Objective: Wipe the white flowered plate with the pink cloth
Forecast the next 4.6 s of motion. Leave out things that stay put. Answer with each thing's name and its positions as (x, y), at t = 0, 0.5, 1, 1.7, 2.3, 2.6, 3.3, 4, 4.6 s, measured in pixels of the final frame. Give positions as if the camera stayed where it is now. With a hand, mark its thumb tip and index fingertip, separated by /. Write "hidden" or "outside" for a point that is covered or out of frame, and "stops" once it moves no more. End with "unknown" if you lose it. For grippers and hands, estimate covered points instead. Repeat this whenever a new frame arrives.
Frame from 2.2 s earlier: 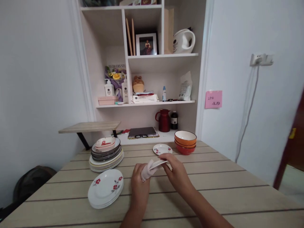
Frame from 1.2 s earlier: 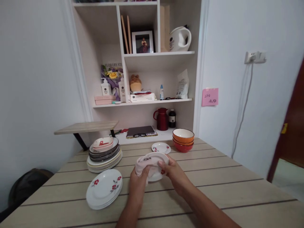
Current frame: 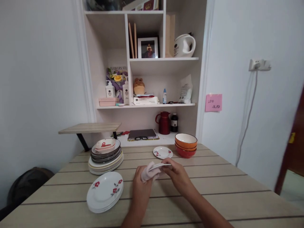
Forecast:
white plate with red flowers: (158, 167) (156, 165) (160, 169) (156, 171) (156, 171) (158, 168) (160, 170) (161, 176) (158, 171)
right hand: (162, 167)/(161, 169) (162, 165)/(160, 158) (163, 166)/(163, 166) (160, 165)/(156, 163) (160, 167)/(157, 161) (159, 172)/(163, 157) (165, 164)/(164, 162) (163, 165)/(160, 162) (162, 163)/(159, 159)

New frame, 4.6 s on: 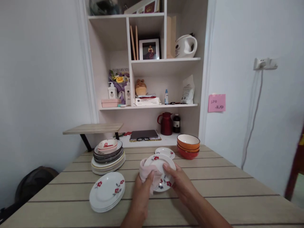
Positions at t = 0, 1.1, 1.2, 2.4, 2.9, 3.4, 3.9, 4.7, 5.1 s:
white plate with red flowers: (160, 172) (158, 171) (158, 171) (158, 171) (158, 173) (156, 170) (160, 170) (161, 163) (162, 163)
pink cloth: (149, 173) (147, 169) (147, 169) (151, 174) (148, 170) (146, 169) (154, 176) stops
left hand: (154, 171)/(150, 164) (154, 170)/(148, 161) (153, 169)/(147, 160) (153, 176)/(153, 172) (154, 170)/(148, 163) (151, 168)/(147, 164) (152, 179)/(156, 173) (161, 174)/(159, 171) (163, 175)/(160, 171)
right hand: (164, 164)/(161, 160) (163, 167)/(161, 167) (163, 166)/(160, 162) (163, 170)/(159, 172) (164, 166)/(161, 165) (162, 166)/(159, 161) (166, 170)/(160, 168) (169, 160)/(168, 156) (168, 161)/(169, 157)

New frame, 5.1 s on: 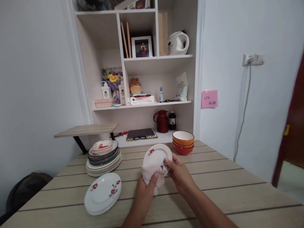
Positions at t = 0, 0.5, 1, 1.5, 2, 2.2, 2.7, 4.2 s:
white plate with red flowers: (157, 161) (157, 167) (156, 166) (156, 168) (154, 171) (155, 169) (155, 167) (155, 166)
pink cloth: (152, 175) (149, 174) (147, 172) (149, 172) (145, 169) (145, 168) (145, 169) (149, 171)
left hand: (158, 173)/(157, 169) (153, 170)/(150, 164) (150, 175)/(151, 169) (149, 175)/(150, 170) (149, 169)/(143, 159) (149, 168)/(143, 159) (149, 168)/(146, 160) (149, 174)/(143, 158)
right hand: (164, 158)/(164, 155) (162, 161)/(162, 159) (164, 166)/(158, 160) (159, 169)/(155, 171) (159, 165)/(156, 162) (159, 164)/(156, 158) (159, 163)/(156, 158) (162, 168)/(159, 169)

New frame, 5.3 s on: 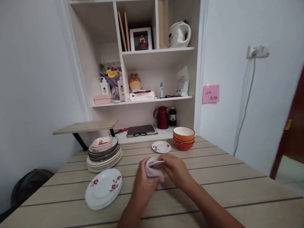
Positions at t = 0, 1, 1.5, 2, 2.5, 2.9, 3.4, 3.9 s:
pink cloth: (153, 170) (148, 170) (147, 172) (150, 169) (149, 168) (148, 168) (147, 170) (147, 171)
left hand: (161, 178)/(151, 160) (148, 163)/(144, 159) (148, 164)/(146, 164) (151, 169)/(152, 164) (152, 168)/(151, 165) (152, 166)/(148, 162) (148, 163)/(145, 160) (148, 164)/(146, 163)
right hand: (162, 165)/(158, 164) (159, 159)/(157, 153) (157, 161)/(156, 155) (162, 165)/(157, 162) (157, 168)/(157, 171) (157, 167)/(160, 170) (158, 160)/(155, 157) (157, 160)/(156, 156)

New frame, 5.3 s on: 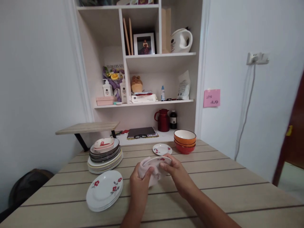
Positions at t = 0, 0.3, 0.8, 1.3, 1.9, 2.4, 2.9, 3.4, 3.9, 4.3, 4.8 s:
left hand: (152, 166)/(148, 162) (150, 166)/(147, 164) (153, 168)/(150, 166) (155, 171)/(153, 168) (153, 168)/(150, 163) (150, 165)/(146, 162) (153, 169)/(151, 165) (156, 171)/(153, 168) (153, 166)/(149, 161) (151, 166)/(149, 165) (156, 172)/(154, 170)
right hand: (160, 164)/(160, 163) (161, 162)/(159, 157) (163, 164)/(160, 160) (162, 166)/(159, 167) (160, 164)/(162, 168) (161, 159)/(157, 157) (161, 166)/(158, 157) (160, 168)/(158, 170) (161, 163)/(160, 161) (162, 160)/(158, 156) (160, 168)/(156, 166)

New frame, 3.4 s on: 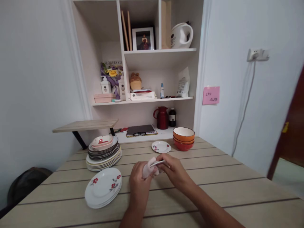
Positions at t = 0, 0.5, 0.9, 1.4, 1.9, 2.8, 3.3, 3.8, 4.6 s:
left hand: (154, 168)/(152, 165) (151, 163)/(148, 159) (149, 163)/(147, 163) (155, 169)/(153, 167) (154, 166)/(151, 163) (151, 165)/(149, 164) (155, 170)/(154, 168) (155, 167)/(152, 164) (150, 163)/(147, 159)
right hand: (158, 165)/(157, 167) (160, 160)/(159, 158) (161, 157)/(157, 153) (159, 165)/(155, 163) (159, 161)/(158, 163) (160, 159)/(160, 151) (161, 164)/(157, 163) (157, 164)/(159, 169) (161, 156)/(159, 153)

